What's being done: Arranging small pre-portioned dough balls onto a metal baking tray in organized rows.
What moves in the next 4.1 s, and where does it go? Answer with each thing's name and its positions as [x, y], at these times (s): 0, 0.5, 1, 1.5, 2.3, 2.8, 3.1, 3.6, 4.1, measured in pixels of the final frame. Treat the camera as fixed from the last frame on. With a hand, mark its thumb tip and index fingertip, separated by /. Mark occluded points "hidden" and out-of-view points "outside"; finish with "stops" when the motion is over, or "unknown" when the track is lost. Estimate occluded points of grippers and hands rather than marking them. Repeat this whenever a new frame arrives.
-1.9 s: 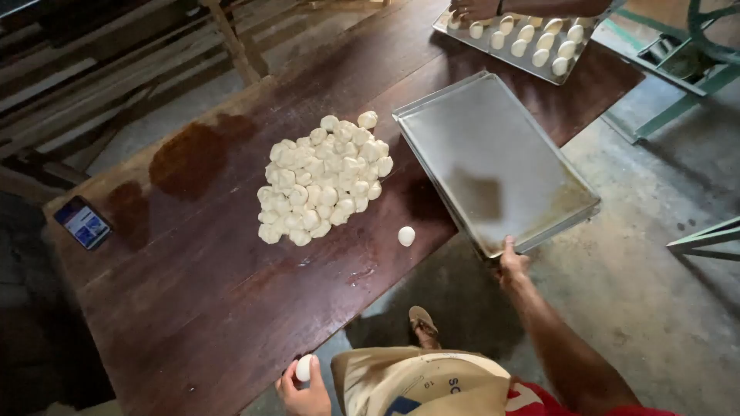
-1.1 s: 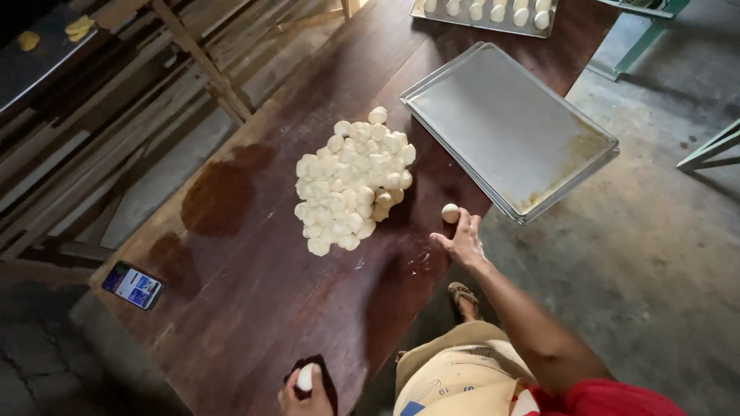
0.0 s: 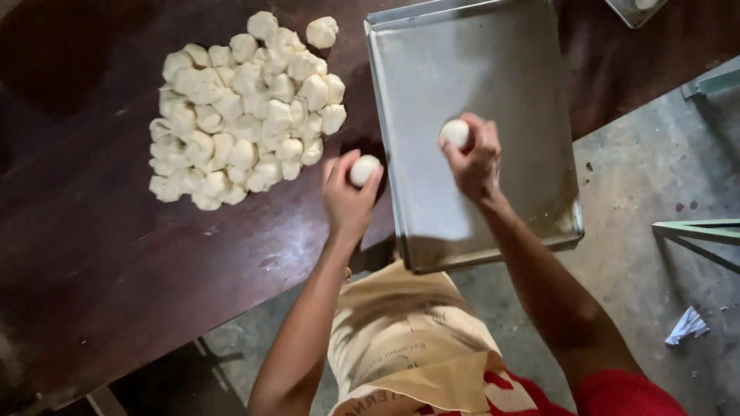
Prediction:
small dough ball: [364, 170] [393, 65] [398, 56] stops
small dough ball: [454, 134] [448, 49] stops
left hand: [380, 171]/[357, 152] [408, 71]/[385, 53] [419, 71]/[386, 39] [410, 58]/[396, 44] [414, 68]/[396, 45] [348, 153]/[328, 132] [168, 259]/[154, 256] [184, 247]/[181, 237] [229, 159]/[212, 139]
right hand: [443, 142]/[463, 121] [436, 59]/[454, 33] [428, 56]/[453, 24] [436, 57]/[454, 35] [436, 56]/[452, 40] [443, 104]/[466, 78] [435, 236]/[433, 241] [268, 258]/[273, 253] [274, 146]/[293, 125]

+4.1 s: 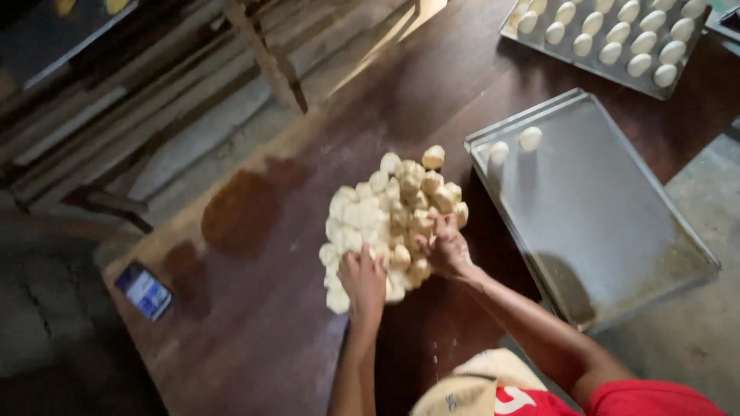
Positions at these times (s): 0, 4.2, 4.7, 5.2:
small dough ball: hidden [470, 311] [469, 305] [462, 294]
right hand: [416, 238]/[429, 218] [449, 304]/[457, 305] [448, 297]/[455, 299] [442, 283]/[451, 285]

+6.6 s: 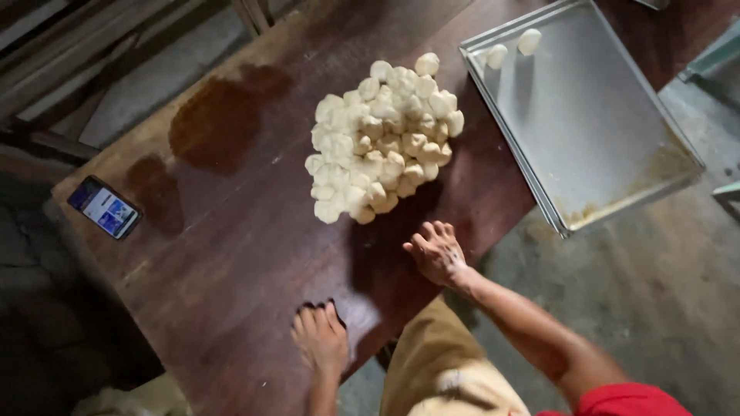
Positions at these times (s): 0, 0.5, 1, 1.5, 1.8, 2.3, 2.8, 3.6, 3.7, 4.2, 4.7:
small dough ball: [318, 327] [324, 332] [322, 338] [319, 339] [282, 306] [282, 302] [282, 304] [303, 338] [319, 327] [307, 326] [280, 341]
small dough ball: [431, 247] [448, 248] [448, 254] [448, 253] [442, 197] [438, 203] [437, 195] [458, 237] [446, 238] [445, 238] [463, 229]
left hand: [330, 304]/[323, 319] [337, 311]/[330, 324] [333, 317]/[327, 330] [325, 322]/[325, 334] [294, 284]/[289, 295] [292, 280]/[287, 292] [296, 282]/[288, 287] [311, 316]/[307, 331] [338, 303]/[329, 324] [321, 301]/[312, 320] [293, 332]/[269, 333]
right hand: [404, 244]/[419, 246] [421, 245]/[432, 248] [423, 248]/[435, 252] [422, 252]/[430, 253] [414, 201]/[430, 194] [412, 206]/[426, 198] [405, 199]/[421, 192] [438, 226]/[449, 238] [413, 241]/[437, 239] [408, 249]/[436, 238] [446, 247]/[464, 214]

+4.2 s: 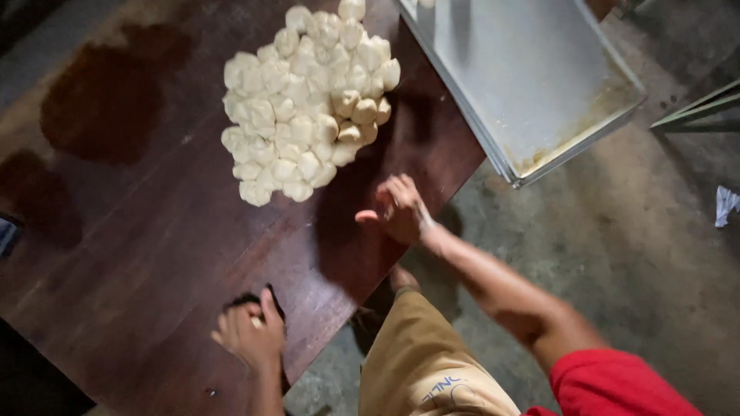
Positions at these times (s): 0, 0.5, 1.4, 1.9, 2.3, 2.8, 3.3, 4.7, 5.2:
small dough ball: [254, 321] [225, 342] [436, 169] outside outside outside outside outside outside
small dough ball: [394, 203] [414, 191] [499, 93] outside outside stops
small dough ball: hidden hidden hidden hidden hidden hidden hidden [300, 185] [289, 265]
left hand: [265, 292]/[259, 313] [239, 331]/[210, 337] [449, 164]/[431, 147] outside outside outside [390, 237]/[387, 240] [307, 189]/[296, 195] unknown
right hand: [355, 221]/[384, 204] [399, 213]/[414, 173] [487, 107]/[493, 93] outside outside outside outside [362, 140]/[368, 120] [363, 138]/[361, 114]

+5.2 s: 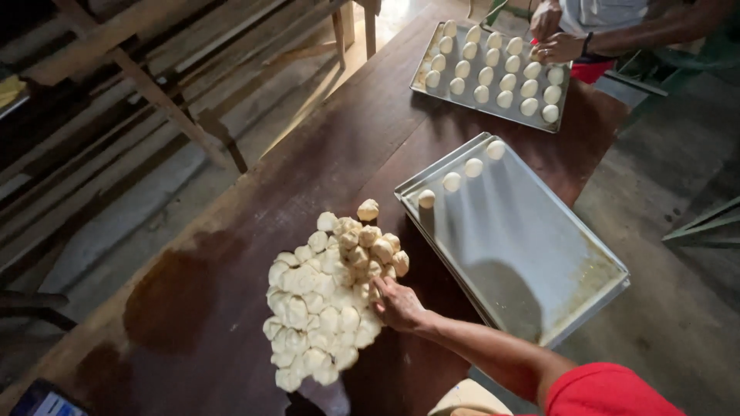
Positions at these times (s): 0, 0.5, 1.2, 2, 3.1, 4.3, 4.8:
small dough ball: [377, 290] [404, 343] [415, 361] [383, 374] [387, 359] [386, 346] [391, 349]
right hand: [374, 307]/[371, 288] [412, 325]/[406, 315] [392, 357]/[400, 352] [366, 366]/[373, 361] [362, 364]/[376, 357] [363, 347]/[378, 339] [365, 347]/[383, 342]

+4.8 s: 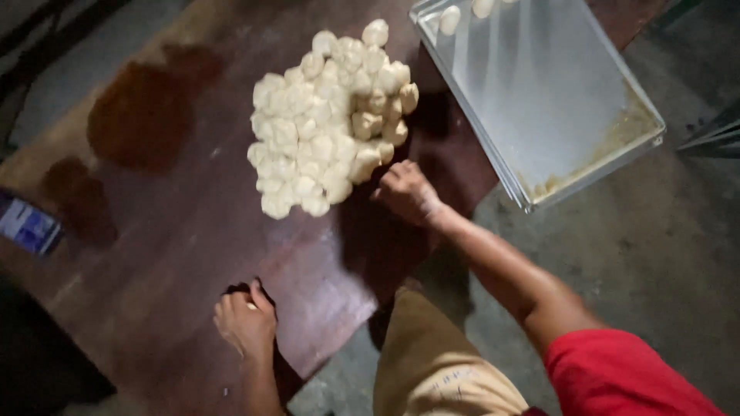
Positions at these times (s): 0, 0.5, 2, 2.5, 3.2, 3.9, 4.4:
small dough ball: [247, 307] [244, 319] [465, 51] [473, 48] stops
small dough ball: [400, 187] [414, 198] [504, 26] stops
small dough ball: hidden hidden hidden hidden hidden [309, 214] [310, 344]
small dough ball: hidden hidden hidden hidden hidden [313, 117] [438, 231]
left hand: [256, 281]/[250, 302] [264, 292]/[244, 310] [477, 63]/[456, 57] [466, 137]/[430, 126] [352, 271]/[347, 270] [304, 217]/[302, 214] [336, 305]/[311, 318]
right hand: [370, 193]/[389, 189] [389, 212]/[411, 189] [481, 54]/[503, 50] [487, 65]/[507, 43] [432, 195]/[435, 198] [312, 135]/[311, 118] [404, 235]/[434, 232]

